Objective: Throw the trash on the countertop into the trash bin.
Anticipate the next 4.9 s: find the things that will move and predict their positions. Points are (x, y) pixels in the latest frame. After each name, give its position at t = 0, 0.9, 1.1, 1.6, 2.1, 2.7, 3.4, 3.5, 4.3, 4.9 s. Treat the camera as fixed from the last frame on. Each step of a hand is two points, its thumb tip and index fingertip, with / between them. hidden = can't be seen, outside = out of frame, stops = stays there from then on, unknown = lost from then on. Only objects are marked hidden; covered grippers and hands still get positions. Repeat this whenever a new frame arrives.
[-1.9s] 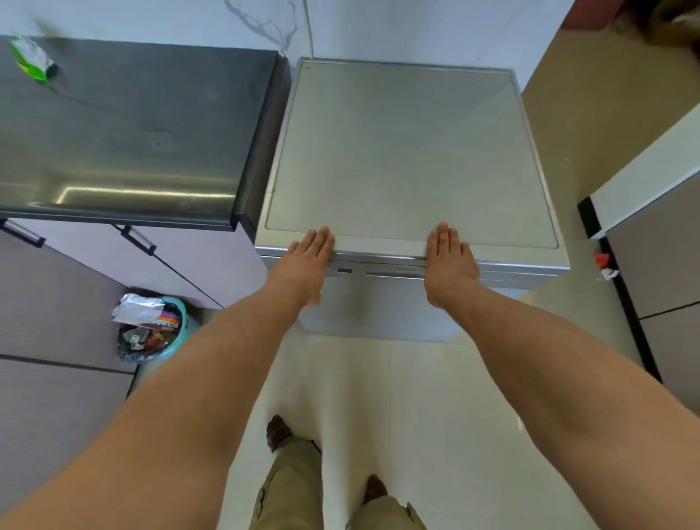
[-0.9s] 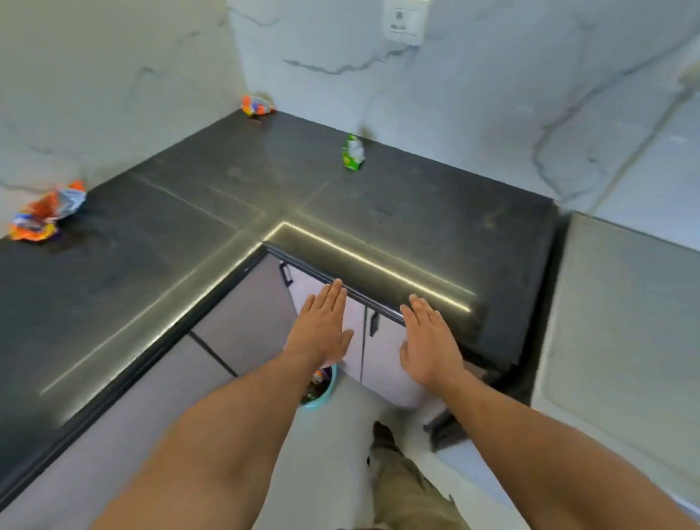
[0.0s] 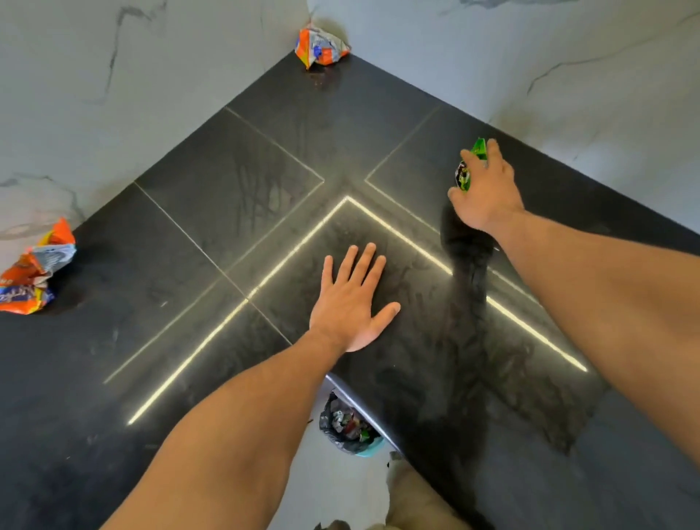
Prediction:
green snack wrapper: (470, 166) (413, 463) (374, 503) (362, 480) (359, 431) (374, 430) stops
large orange snack wrapper: (35, 270) (35, 270) (35, 270) (35, 270) (35, 270) (35, 270) (35, 270) (35, 270) (36, 275) (109, 377)
left hand: (396, 301)/(378, 256) (290, 480)/(260, 427) (267, 515)/(237, 466) (310, 523)/(309, 479) (346, 451)/(343, 424) (335, 489)/(333, 454) (162, 495)/(142, 442) (124, 466)/(101, 419) (43, 386)/(22, 364) (67, 469)/(43, 441)
right hand: (455, 193)/(466, 154) (410, 513)/(407, 473) outside/(370, 517) (363, 511)/(356, 487) (366, 436)/(364, 427) (368, 479)/(357, 455) (197, 496)/(200, 449) (162, 458)/(163, 414) (20, 314)/(25, 287) (109, 404)/(103, 393)

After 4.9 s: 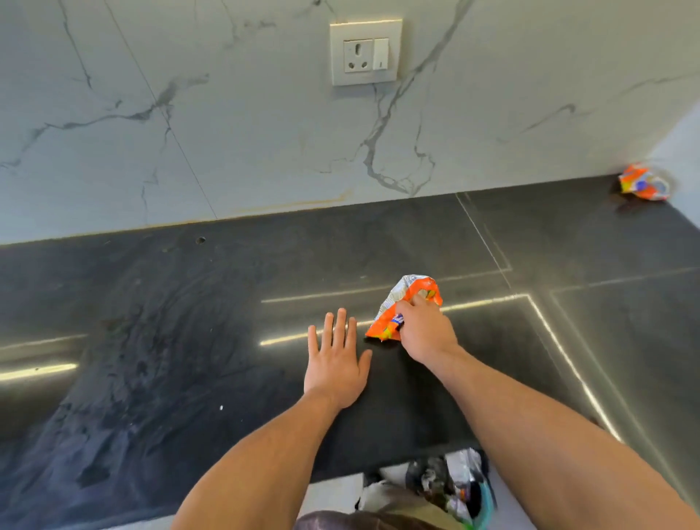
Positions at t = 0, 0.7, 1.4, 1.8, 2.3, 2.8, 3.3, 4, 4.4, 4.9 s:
large orange snack wrapper: (402, 306) (485, 525) (446, 480) (450, 495) (446, 500) stops
crumpled orange and silver snack wrapper: (643, 182) (643, 182) (643, 182) (643, 182) (643, 182) (643, 182) (643, 182) (642, 176) (651, 180) outside
left hand: (368, 347)/(350, 317) outside/(440, 526) (408, 499)/(416, 475) (417, 489)/(430, 465) (445, 526)/(466, 495) (553, 472)/(574, 429) (599, 298)/(595, 266) (607, 248)/(590, 227) (608, 250)/(592, 227) (597, 341)/(586, 318)
right hand: (406, 324)/(400, 314) outside (443, 498)/(440, 494) (444, 516)/(442, 502) outside/(485, 526) (575, 493)/(572, 454) (631, 311)/(628, 286) (642, 201)/(644, 188) (658, 211)/(665, 191) outside

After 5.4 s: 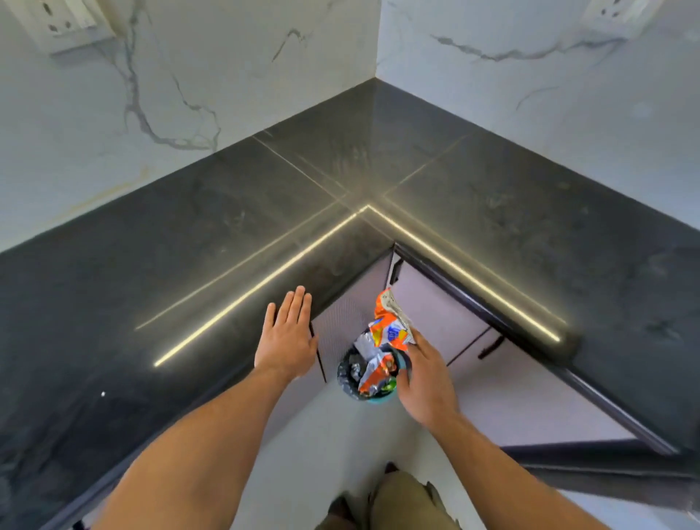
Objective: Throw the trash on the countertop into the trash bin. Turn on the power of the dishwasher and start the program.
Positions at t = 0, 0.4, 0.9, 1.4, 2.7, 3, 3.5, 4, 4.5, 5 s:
crumpled orange and silver snack wrapper: (392, 322) (405, 376) (369, 351) (369, 363) stops
left hand: (315, 331)/(304, 292) (327, 382)/(338, 340) (344, 386)/(345, 362) (355, 388)/(348, 366) outside/(637, 521) outside outside outside outside outside
right hand: (399, 365)/(403, 337) (418, 412)/(416, 386) (387, 369)/(380, 357) (395, 374)/(390, 370) outside outside outside outside outside outside

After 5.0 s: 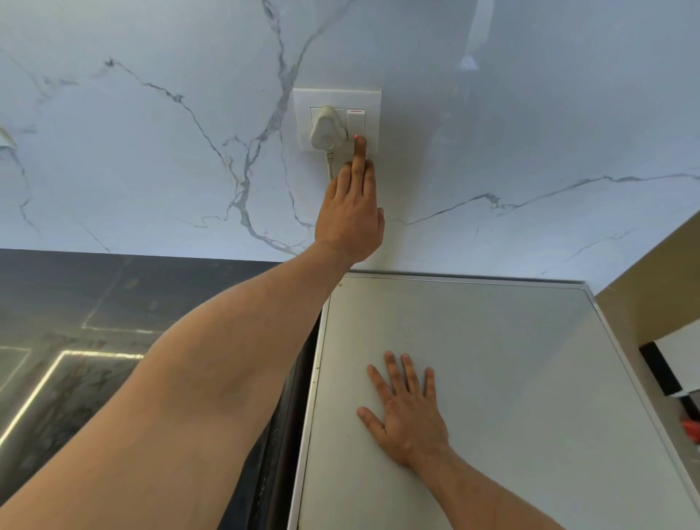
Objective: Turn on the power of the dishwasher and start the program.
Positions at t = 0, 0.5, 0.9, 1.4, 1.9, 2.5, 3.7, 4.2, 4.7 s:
left hand: (377, 209)/(361, 162) (382, 312)/(372, 268) (396, 477)/(387, 423) outside outside outside outside outside outside
right hand: (363, 406)/(374, 368) (369, 409)/(379, 368) (428, 512)/(421, 453) outside outside outside outside outside outside

